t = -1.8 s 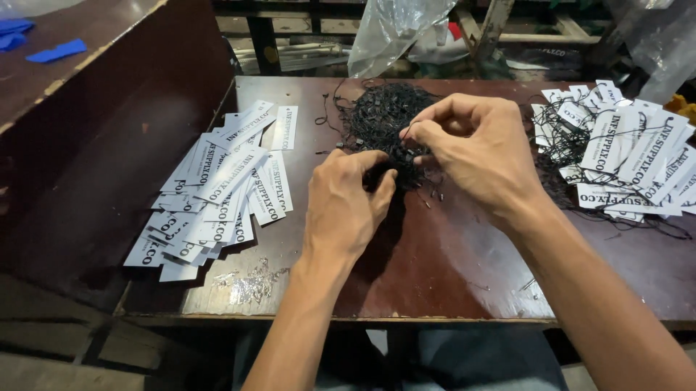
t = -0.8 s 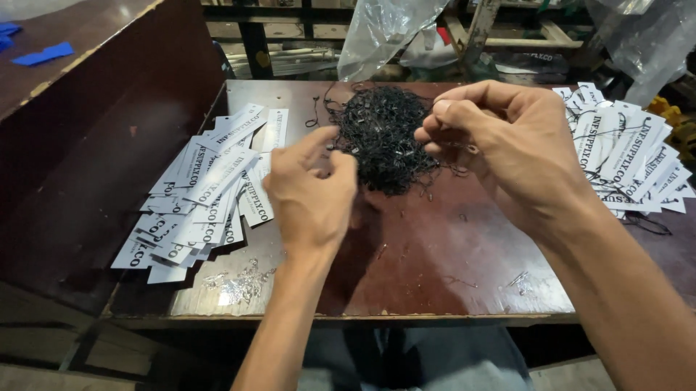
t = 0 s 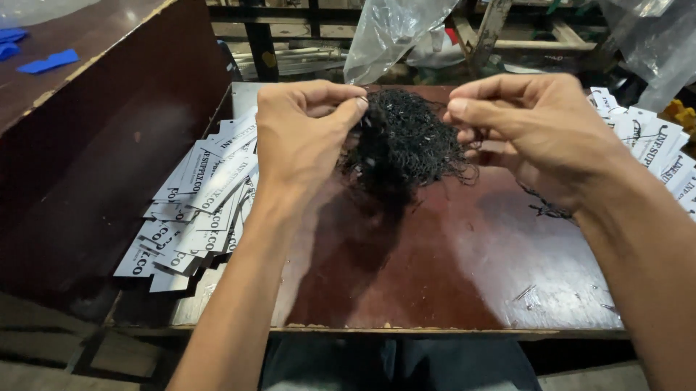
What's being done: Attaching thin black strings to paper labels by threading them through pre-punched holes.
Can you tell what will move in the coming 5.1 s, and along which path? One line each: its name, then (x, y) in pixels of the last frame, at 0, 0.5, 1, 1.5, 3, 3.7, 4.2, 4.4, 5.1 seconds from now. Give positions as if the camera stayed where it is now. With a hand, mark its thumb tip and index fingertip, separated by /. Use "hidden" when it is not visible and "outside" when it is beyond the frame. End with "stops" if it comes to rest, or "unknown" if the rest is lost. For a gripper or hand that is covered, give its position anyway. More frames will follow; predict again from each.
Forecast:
tangled bundle of black strings: (400, 141) (393, 139) (380, 134) (388, 137) (393, 143) (389, 137) (386, 138) (389, 139) (382, 141)
thin black tag string: hidden hidden hidden hidden (334, 119) (329, 121) (309, 107) (301, 97) (297, 115)
left hand: (363, 101)/(370, 95) (355, 75)/(361, 73) (344, 115)/(356, 117) (356, 117)/(369, 122) (321, 95)/(329, 99) (327, 94)/(318, 91) (301, 83)/(294, 79) (297, 73)/(289, 64) (307, 101)/(295, 82)
right hand: (449, 106)/(450, 107) (433, 138)/(432, 130) (392, 155)/(390, 152) (421, 133)/(397, 129) (358, 160)/(367, 146) (344, 152)/(335, 138) (407, 128)/(408, 131) (416, 147)/(414, 148) (396, 124)/(394, 132)

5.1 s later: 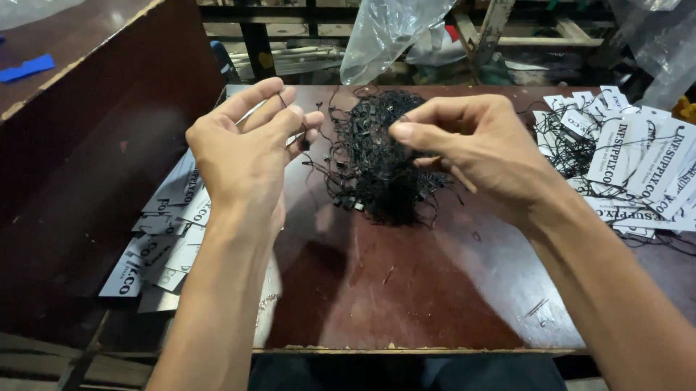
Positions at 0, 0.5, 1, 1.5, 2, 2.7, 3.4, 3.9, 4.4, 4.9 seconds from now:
thin black tag string: (291, 122) (388, 137) (404, 159) (382, 163) (413, 135) (421, 162) (381, 162) (368, 156) (369, 159) (375, 157)
white printed paper label: (201, 212) (201, 212) (201, 212) (201, 212) (241, 171) (231, 162) (328, 155) (358, 156) (365, 161) (351, 204)
left hand: (302, 107)/(289, 87) (387, 133)/(335, 61) (394, 207)/(375, 145) (343, 211)/(336, 187) (248, 180)/(226, 160) (217, 162)/(222, 155) (328, 163)/(345, 149) (361, 161)/(386, 159) (356, 145)/(383, 178) (376, 158)/(376, 155)
right hand: (398, 131)/(396, 139) (395, 87)/(367, 134) (422, 87)/(412, 91) (380, 148)/(369, 150) (404, 130)/(396, 136) (408, 131)/(400, 135) (378, 146)/(375, 153) (368, 153)/(365, 165) (369, 161)/(366, 170) (368, 165)/(362, 170)

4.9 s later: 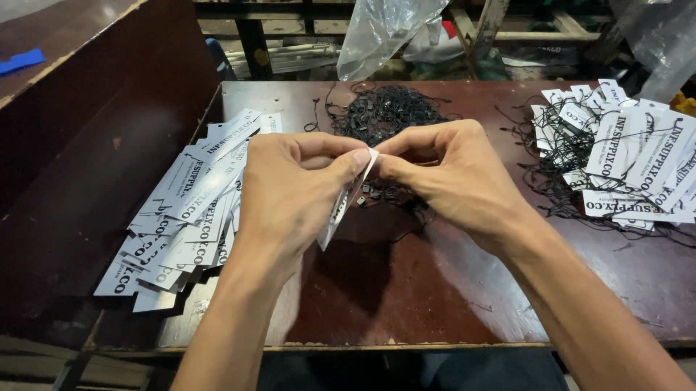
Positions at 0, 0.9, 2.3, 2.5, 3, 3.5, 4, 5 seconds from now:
tangled bundle of black strings: (391, 128) (391, 128) (391, 128) (391, 128) (391, 128) (391, 128) (390, 146) (392, 157)
thin black tag string: (372, 152) (351, 149) (475, 106) (540, 80) (591, 112) hidden hidden hidden
white printed paper label: (348, 199) (373, 202) (472, 129) (529, 116) (585, 138) (587, 130) stops
left hand: (373, 153)/(373, 150) (333, 134)/(342, 141) (352, 197)/(357, 204) (393, 211)/(391, 208) (376, 211)/(383, 212) (374, 194)/(382, 197) (382, 159)/(391, 170) (363, 116)/(374, 123)
right hand: (365, 160)/(359, 166) (366, 181)/(360, 183) (484, 116)/(483, 104) (539, 102)/(536, 93) (586, 115)/(611, 107) (478, 147)/(478, 135) (406, 149)/(407, 150) (402, 156)/(396, 173)

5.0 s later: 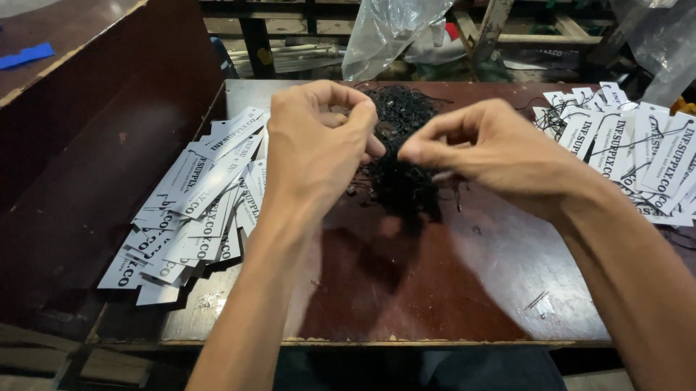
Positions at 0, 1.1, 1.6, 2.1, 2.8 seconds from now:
thin black tag string: hidden (361, 121) (315, 106) (289, 159) (264, 196)
left hand: (368, 113)/(379, 120) (362, 118)/(369, 117) (317, 86)/(320, 101) (299, 116)/(294, 114) (258, 123)/(262, 139)
right hand: (406, 154)/(400, 170) (415, 103)/(409, 118) (418, 138)/(417, 151) (443, 148)/(445, 159) (482, 141)/(480, 129)

